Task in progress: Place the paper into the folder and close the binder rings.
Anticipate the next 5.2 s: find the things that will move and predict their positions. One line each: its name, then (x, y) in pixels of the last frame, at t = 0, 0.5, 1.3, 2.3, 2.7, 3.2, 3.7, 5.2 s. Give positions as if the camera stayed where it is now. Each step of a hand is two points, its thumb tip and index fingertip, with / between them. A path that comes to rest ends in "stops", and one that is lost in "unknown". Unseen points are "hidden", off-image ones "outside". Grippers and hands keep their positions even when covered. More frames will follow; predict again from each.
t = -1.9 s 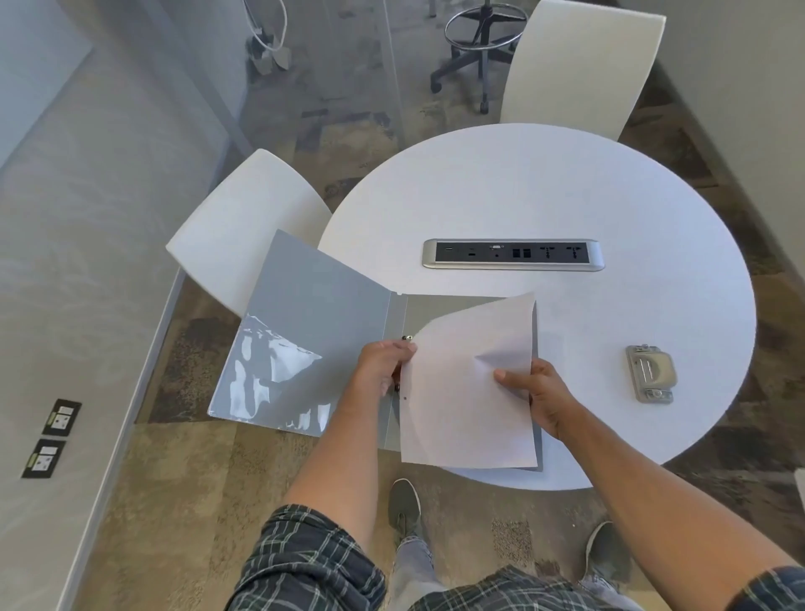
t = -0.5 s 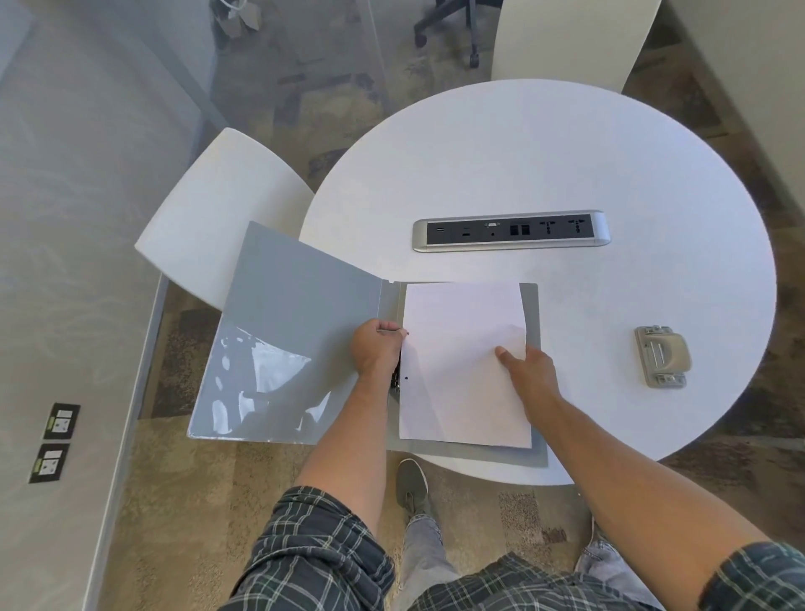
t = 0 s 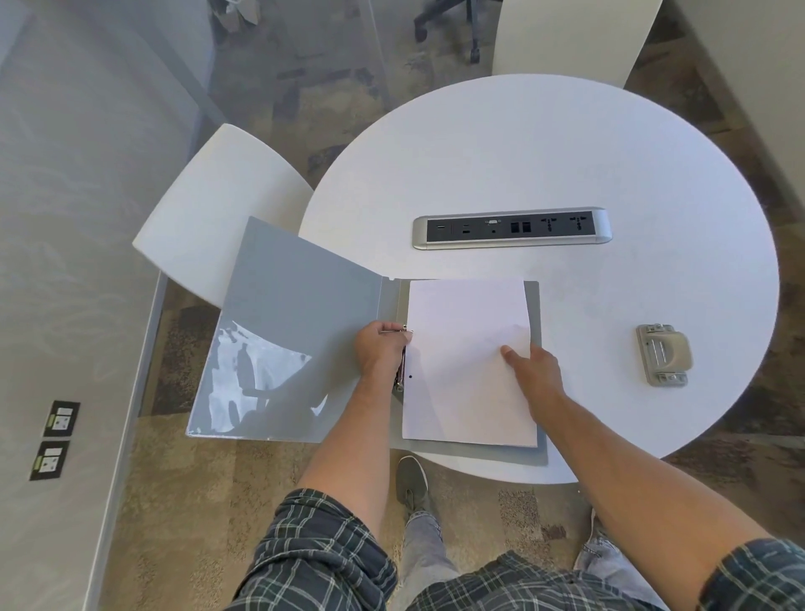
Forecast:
left hand: (410, 340)/(403, 334) (413, 370)/(391, 340) (398, 382)/(392, 360) (419, 389)/(402, 374) (420, 387)/(418, 387) (391, 387)/(388, 379) (388, 390)/(393, 396) (405, 393)/(403, 387)
right hand: (509, 347)/(509, 354) (505, 355)/(509, 354) (503, 367)/(511, 363) (510, 368)/(525, 354) (487, 378)/(490, 346) (433, 413)/(411, 367) (433, 418)/(416, 369) (425, 438)/(418, 375)

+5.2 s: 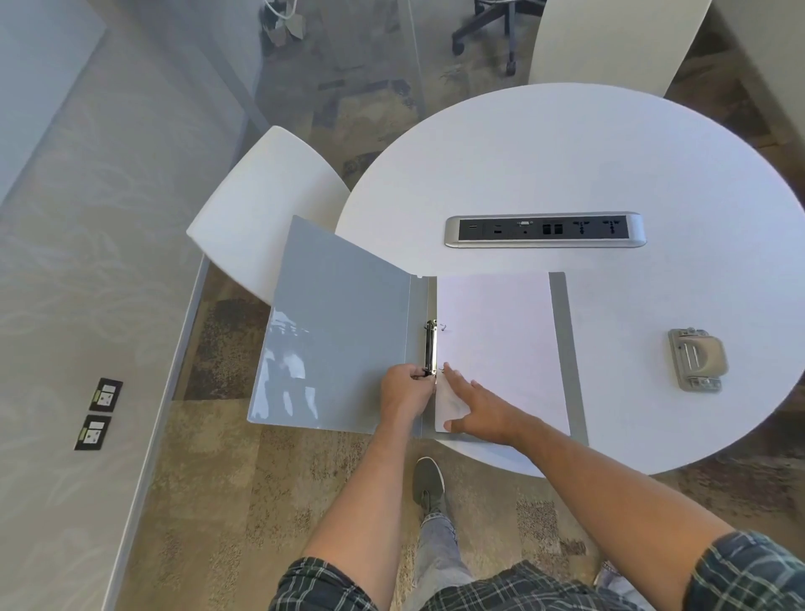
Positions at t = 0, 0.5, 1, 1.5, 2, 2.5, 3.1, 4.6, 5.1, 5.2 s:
white punched paper sheets: (499, 353) (500, 353) (500, 353) (500, 352) (498, 353) (499, 351) (498, 349) (450, 338) (455, 344) (443, 344)
left hand: (432, 382)/(430, 377) (431, 377)/(432, 375) (429, 377)/(432, 381) (423, 384)/(435, 385) (432, 352)/(420, 354) (430, 356)/(429, 353) (430, 354)/(425, 343) (449, 318)/(452, 340) (407, 313)/(412, 331) (370, 305)/(376, 321)
right hand: (450, 426)/(446, 365) (440, 426)/(444, 363) (438, 423)/(443, 363) (435, 422)/(442, 363) (438, 420)/(443, 363) (437, 422)/(444, 364) (465, 393)/(463, 360) (437, 352)/(454, 311) (492, 334)/(486, 352) (513, 330)/(509, 352)

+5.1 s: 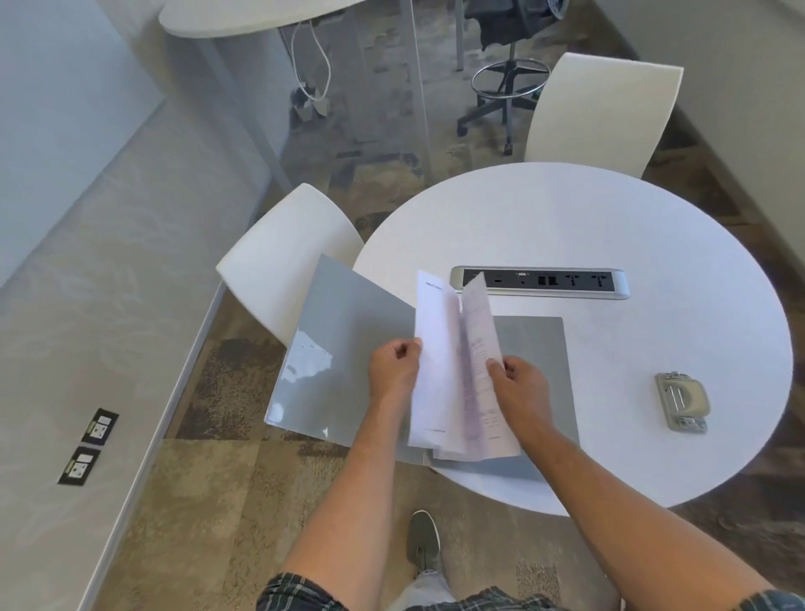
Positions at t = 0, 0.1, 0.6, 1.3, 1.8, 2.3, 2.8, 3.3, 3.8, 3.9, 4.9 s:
white punched paper sheets: (460, 372) (450, 372) (440, 377) (398, 374) (392, 370) (393, 377) (389, 377) (387, 372) (400, 359) (411, 353) (506, 388)
left hand: (418, 342)/(422, 358) (386, 332)/(390, 347) (370, 338)/(358, 331) (378, 344)/(374, 347) (364, 364)/(349, 346) (375, 379)/(334, 364) (375, 376)/(346, 384) (373, 365)/(358, 369) (383, 343)/(388, 339) (400, 337)/(405, 336) (445, 401)/(437, 391)
right hand: (494, 364)/(488, 381) (513, 362)/(509, 382) (507, 361)/(510, 382) (401, 388)/(389, 365) (430, 431)/(424, 392) (429, 435)/(422, 393) (430, 437)/(421, 393) (434, 435)/(423, 394) (462, 439)/(436, 403) (459, 433)/(446, 400) (549, 390)/(554, 378)

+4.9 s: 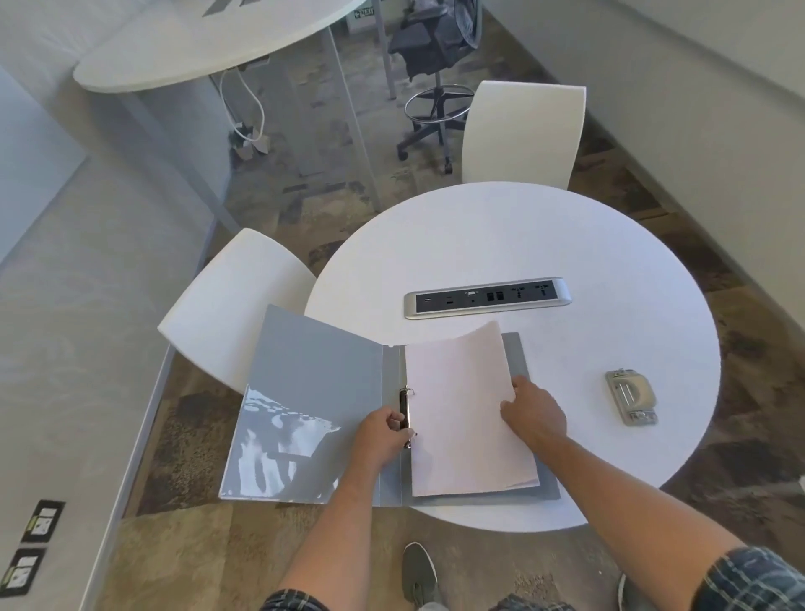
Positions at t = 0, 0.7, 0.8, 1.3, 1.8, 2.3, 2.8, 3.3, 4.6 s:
left hand: (412, 434)/(403, 425) (406, 425)/(398, 428) (411, 425)/(394, 424) (407, 427)/(395, 427) (414, 418)/(407, 417) (426, 435)/(417, 427) (412, 439)/(404, 439) (415, 437)/(415, 444) (403, 441)/(413, 436)
right hand: (509, 407)/(512, 393) (445, 478)/(420, 433) (444, 476)/(420, 431) (446, 476)/(420, 431) (448, 474)/(427, 411) (449, 469)/(425, 424) (421, 447)/(437, 428) (430, 431)/(417, 397) (432, 427)/(419, 404)

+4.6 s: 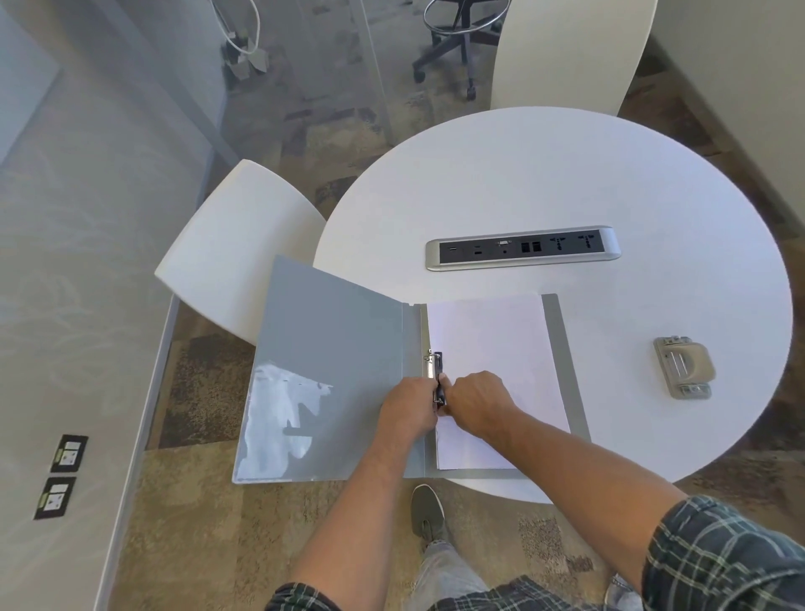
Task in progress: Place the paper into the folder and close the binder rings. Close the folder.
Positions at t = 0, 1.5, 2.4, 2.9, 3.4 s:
gray ring binder folder: (413, 384) (413, 384) (452, 405) (509, 381) (517, 386)
left hand: (425, 406)/(436, 400) (419, 414)/(429, 413) (383, 358)/(379, 354) (481, 433)/(484, 371) (499, 431)/(467, 370)
right hand: (456, 391)/(443, 365) (443, 401)/(441, 361) (451, 395)/(460, 356) (547, 388)/(546, 375) (552, 408)/(544, 370)

